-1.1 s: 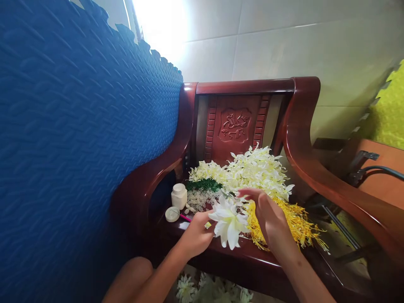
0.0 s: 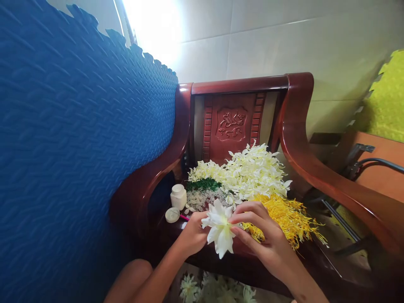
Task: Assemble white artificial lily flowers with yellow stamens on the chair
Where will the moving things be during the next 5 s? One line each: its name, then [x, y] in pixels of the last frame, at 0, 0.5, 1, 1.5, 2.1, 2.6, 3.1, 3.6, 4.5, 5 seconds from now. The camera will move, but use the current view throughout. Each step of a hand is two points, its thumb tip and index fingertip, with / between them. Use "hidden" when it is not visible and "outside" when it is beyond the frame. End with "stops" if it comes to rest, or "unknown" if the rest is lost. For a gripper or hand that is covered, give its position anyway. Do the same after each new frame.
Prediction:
white artificial lily flower: [220, 227] [224, 227] [221, 227] [223, 229] [226, 225] [232, 233] [230, 234] [232, 236] [229, 231] [225, 231]
left hand: [223, 230]/[225, 231] [220, 229]/[226, 231] [222, 228]/[229, 229] [220, 230]/[226, 234] [221, 228]/[229, 232] [223, 232]/[230, 238] [219, 234]/[228, 240] [218, 234]/[226, 240] [219, 229]/[221, 239] [220, 229]/[223, 237]
right hand: [236, 228]/[232, 227] [240, 227]/[233, 219] [236, 230]/[229, 222] [235, 231]/[229, 225] [251, 208]/[238, 198] [231, 207]/[230, 208] [231, 210]/[226, 209] [233, 212]/[224, 200] [247, 231]/[239, 223] [237, 234]/[231, 230]

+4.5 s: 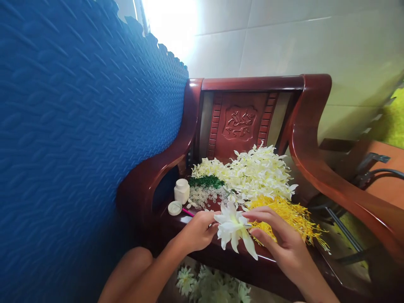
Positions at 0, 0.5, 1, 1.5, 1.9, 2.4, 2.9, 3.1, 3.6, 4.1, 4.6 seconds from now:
left hand: [223, 224]/[225, 235] [224, 224]/[227, 233] [223, 225]/[228, 234] [220, 227]/[225, 235] [221, 225]/[230, 230] [219, 227]/[232, 230] [222, 226]/[229, 233] stops
right hand: [254, 229]/[245, 220] [243, 230]/[238, 226] [246, 231]/[241, 227] [245, 230]/[243, 229] [243, 234]/[242, 222] [248, 230]/[248, 226] [242, 233]/[245, 229] [241, 233]/[241, 225] [251, 232]/[244, 227] [244, 233]/[239, 230] [244, 229]/[242, 228]

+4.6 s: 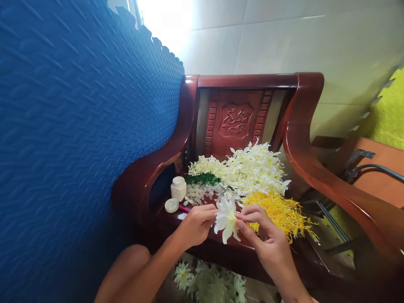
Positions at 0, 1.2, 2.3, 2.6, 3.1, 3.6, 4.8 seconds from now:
white artificial lily flower: [227, 218] [205, 183] [178, 163] [178, 164] [179, 164] [182, 169] [186, 169]
left hand: [219, 217]/[224, 229] [194, 195]/[200, 201] [172, 171]/[176, 179] [172, 171]/[176, 181] [173, 172]/[178, 181] [177, 176]/[183, 182] [181, 177]/[186, 183]
right hand: [239, 223]/[237, 222] [228, 182]/[228, 184] [200, 179]/[200, 181] [194, 195]/[193, 195] [202, 195]/[197, 193] [200, 193]/[197, 191] [199, 191]/[196, 189]

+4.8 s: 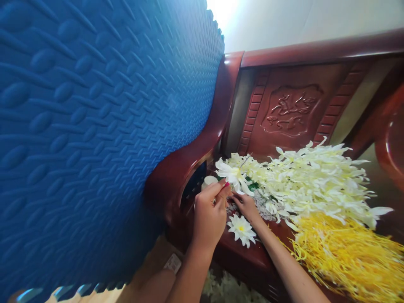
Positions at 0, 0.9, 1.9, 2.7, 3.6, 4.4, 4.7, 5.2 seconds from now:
white artificial lily flower: [234, 176] [234, 175] [247, 183] [247, 187] [247, 194] [246, 186] [242, 181] [235, 180]
pink-handled needle tool: [225, 186] [224, 184] [235, 189] [237, 192] [241, 199] [242, 193] [238, 187] [231, 186]
left hand: [227, 187]/[233, 195] [228, 187]/[231, 183] [240, 191]/[241, 187] [241, 196]/[245, 202] [241, 201]/[247, 212] [243, 196]/[249, 203] [239, 191]/[246, 196] [232, 188]/[241, 191]
right hand: [233, 197]/[229, 193] [234, 197]/[231, 194] [232, 192]/[230, 190] [235, 189]/[235, 190] [257, 178]/[253, 185] [247, 177]/[240, 178] [245, 169]/[236, 174] [240, 171]/[241, 178]

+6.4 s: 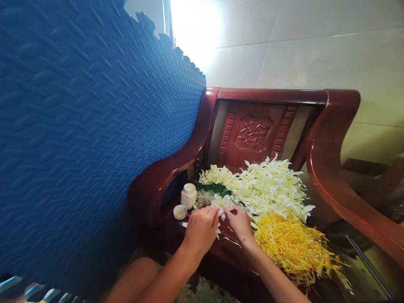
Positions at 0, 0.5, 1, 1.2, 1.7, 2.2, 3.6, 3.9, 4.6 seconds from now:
white artificial lily flower: [223, 205] [229, 241] [228, 240] [229, 242] [229, 242] [232, 254] hidden hidden hidden
white artificial lily flower: [217, 231] [217, 231] [217, 231] [217, 231] [207, 230] [229, 243] hidden hidden hidden
pink-handled needle tool: [218, 213] [199, 201] [202, 200] [201, 199] [201, 200] [201, 201] [201, 199] [200, 199] [239, 217]
small bunch of yellow stamens: hidden hidden hidden hidden hidden hidden [240, 242] [238, 239] [268, 229]
left hand: [216, 213]/[220, 213] [204, 202]/[206, 200] [205, 202]/[208, 199] [204, 201]/[207, 198] [205, 202]/[208, 199] [205, 203]/[208, 200] [206, 200]/[204, 199] [205, 201]/[202, 199] [262, 233]/[248, 223]
right hand: [225, 208]/[228, 216] [231, 243]/[236, 247] [234, 240]/[237, 244] [237, 228]/[240, 239] [209, 226]/[207, 222] [222, 233]/[220, 234] [235, 226]/[236, 229] [243, 239]/[244, 241] [270, 212]/[270, 214]

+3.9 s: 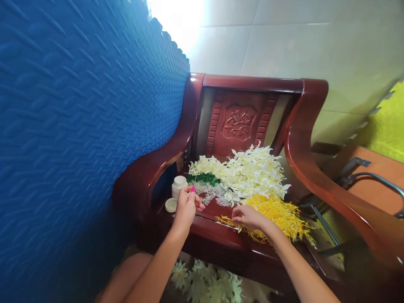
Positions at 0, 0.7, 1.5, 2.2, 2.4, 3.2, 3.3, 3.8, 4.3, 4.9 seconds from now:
pink-handled needle tool: [193, 190] [231, 202] [229, 196] [223, 193] [224, 194] [224, 194] [221, 191] hidden hidden hidden
small bunch of yellow stamens: [230, 222] [256, 210] [253, 223] [252, 227] [251, 224] [245, 223] [246, 224] [246, 227] [246, 230] [241, 222]
left hand: [197, 192]/[195, 190] [252, 214]/[239, 206] [246, 205]/[233, 199] [238, 200]/[228, 197] [239, 199]/[229, 196] [237, 196]/[227, 198] [233, 191]/[224, 196] [242, 200]/[234, 207] [244, 204]/[233, 210] [241, 195]/[232, 203]
right hand: [234, 221]/[235, 222] [258, 194]/[258, 196] [247, 210]/[245, 199] [240, 207]/[241, 212] [241, 204]/[238, 205] [240, 204]/[240, 209] [241, 204]/[240, 208] [240, 207]/[239, 211] [240, 212]/[239, 217] [244, 204]/[240, 205]

